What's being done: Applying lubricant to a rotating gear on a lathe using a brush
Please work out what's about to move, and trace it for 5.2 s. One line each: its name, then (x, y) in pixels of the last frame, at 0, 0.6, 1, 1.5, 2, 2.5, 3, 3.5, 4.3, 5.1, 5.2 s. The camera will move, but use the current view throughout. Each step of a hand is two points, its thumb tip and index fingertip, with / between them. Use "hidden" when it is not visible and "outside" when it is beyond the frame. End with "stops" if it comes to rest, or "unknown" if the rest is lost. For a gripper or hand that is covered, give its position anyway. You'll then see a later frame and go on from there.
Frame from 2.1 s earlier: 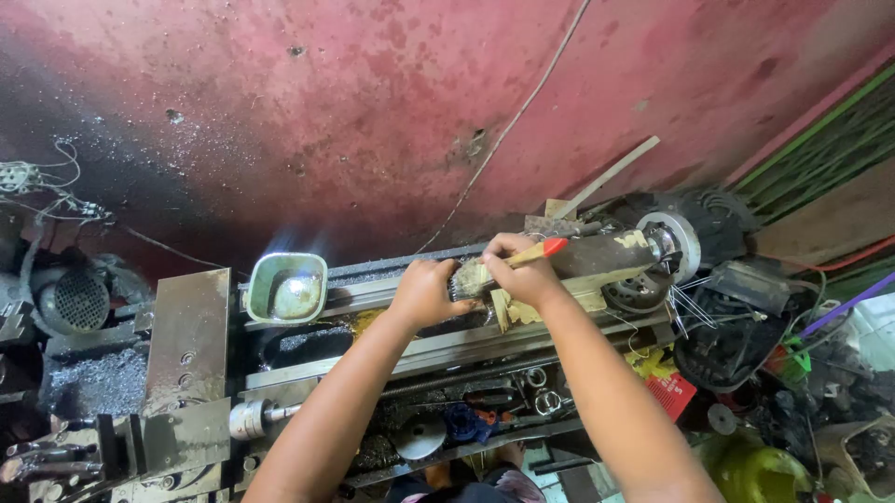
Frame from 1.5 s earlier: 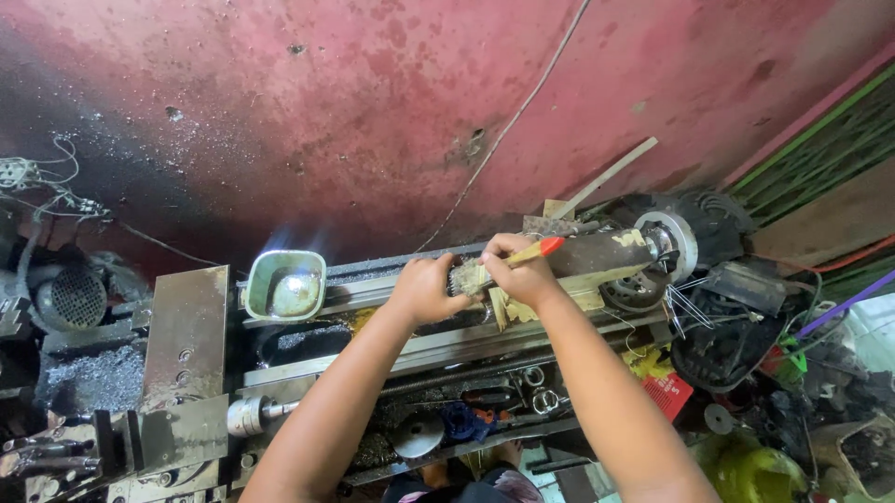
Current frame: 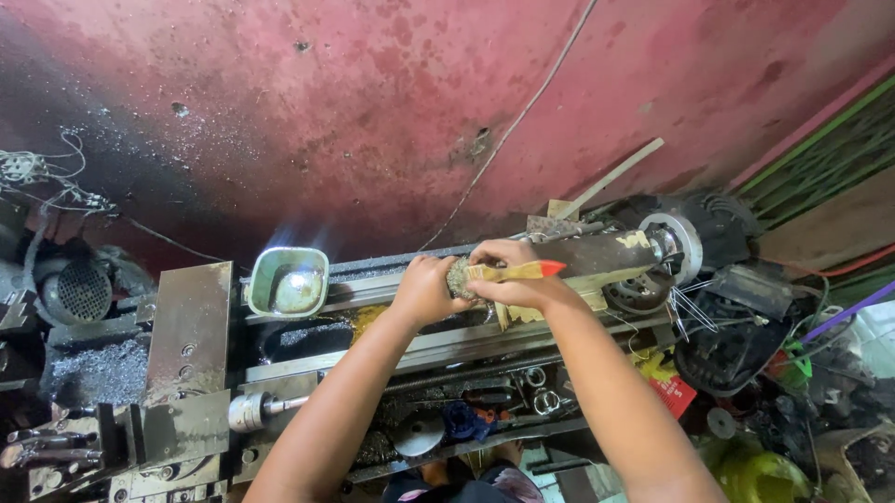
wooden brush with red tip: (506, 272) (514, 261) (509, 260) (510, 259) (512, 261) (511, 258) (508, 249) stops
right hand: (471, 285)/(470, 265) (479, 263)/(477, 248) (475, 273)/(474, 267) (472, 276)/(468, 263) (478, 282)/(475, 275) (478, 273)/(475, 263) (479, 262)/(478, 254) (484, 267)/(484, 258) (471, 266)/(473, 252) (483, 258)/(483, 248) (473, 263)/(472, 249)

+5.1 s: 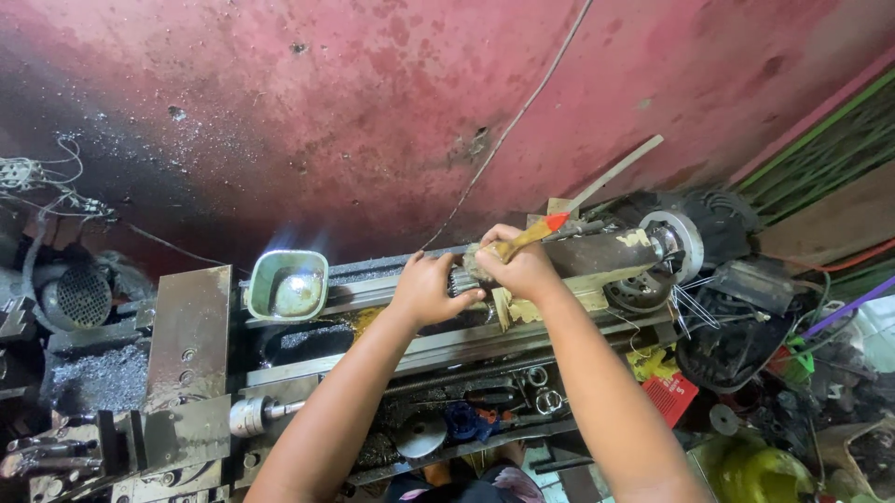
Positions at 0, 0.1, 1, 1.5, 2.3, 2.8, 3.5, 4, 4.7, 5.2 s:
wooden brush with red tip: (515, 245) (510, 248) (520, 253) (516, 288) (516, 282) (518, 279) (513, 283) (516, 277) stops
right hand: (482, 259)/(483, 250) (473, 265)/(471, 250) (477, 270)/(476, 262) (490, 291)/(483, 284) (499, 285)/(481, 284) (497, 278)/(483, 280) (497, 284)/(478, 277) (501, 282)/(478, 274) (506, 288)/(484, 285) (505, 287)/(484, 286)

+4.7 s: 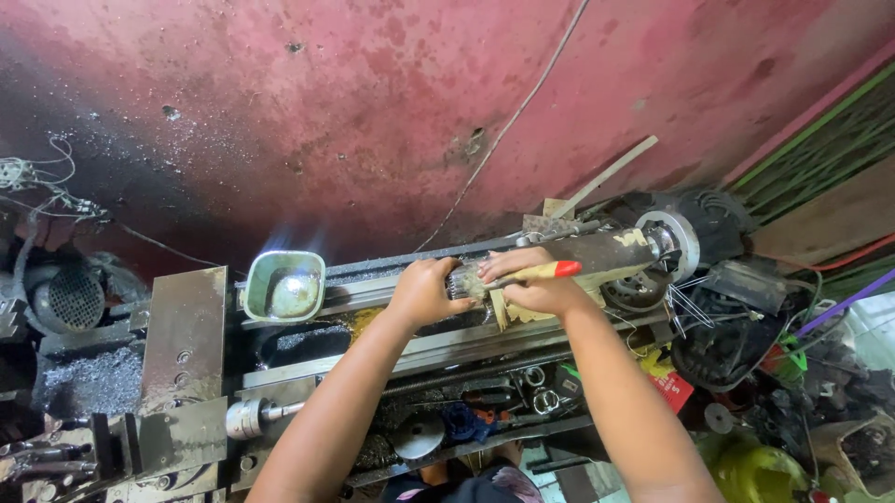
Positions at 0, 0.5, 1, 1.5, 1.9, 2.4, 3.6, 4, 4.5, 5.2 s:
right hand: (505, 287)/(483, 284) (504, 286)/(483, 285) (488, 281)/(480, 272) (494, 276)/(488, 270) (487, 280)/(485, 274) (492, 275)/(491, 268) (479, 271)/(476, 267) (488, 270)/(488, 260) (484, 277)/(480, 270) (492, 268)/(491, 261)

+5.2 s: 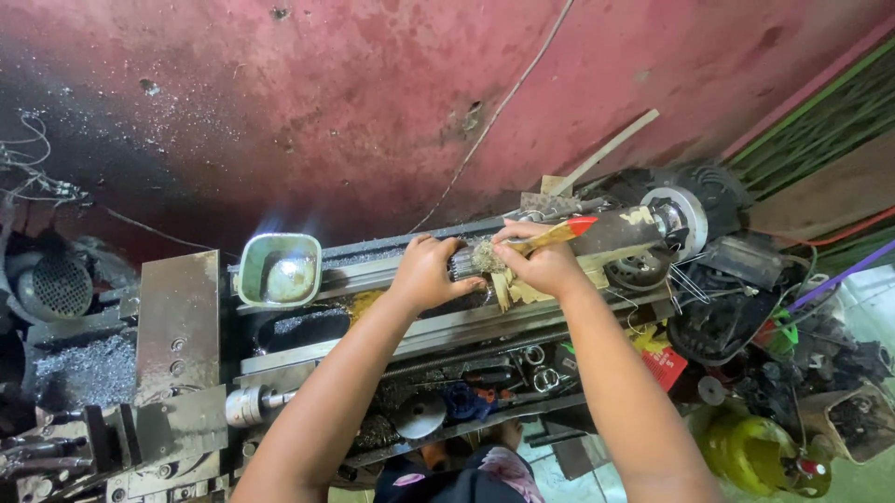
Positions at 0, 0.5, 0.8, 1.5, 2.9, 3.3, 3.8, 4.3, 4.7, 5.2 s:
right hand: (497, 249)/(496, 241) (483, 262)/(482, 255) (487, 253)/(485, 244) (493, 254)/(486, 246) (485, 252)/(481, 241) (485, 258)/(480, 249) (484, 253)/(480, 246) (482, 243)/(477, 239) (485, 254)/(482, 246) (490, 246)/(488, 240)

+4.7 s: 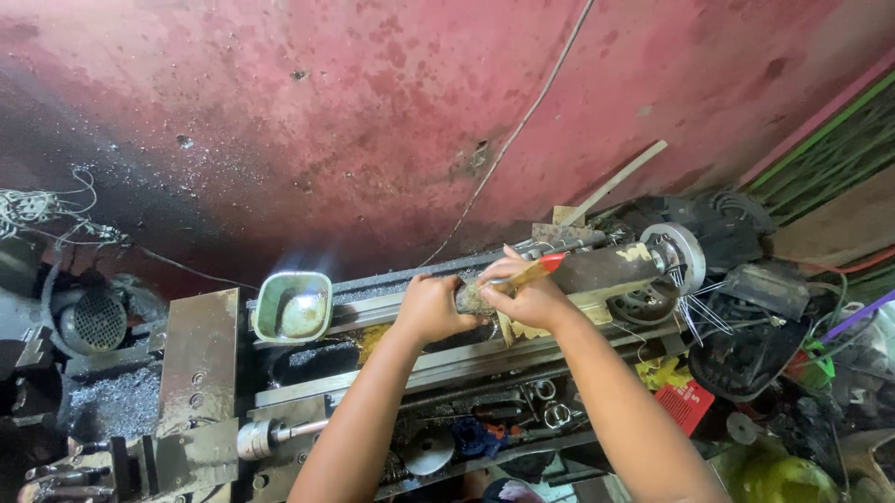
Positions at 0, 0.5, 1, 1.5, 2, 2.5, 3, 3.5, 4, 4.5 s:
wooden brush with red tip: (513, 281) (516, 277) (517, 277) (512, 271) (501, 299) (502, 298) (492, 284) stops

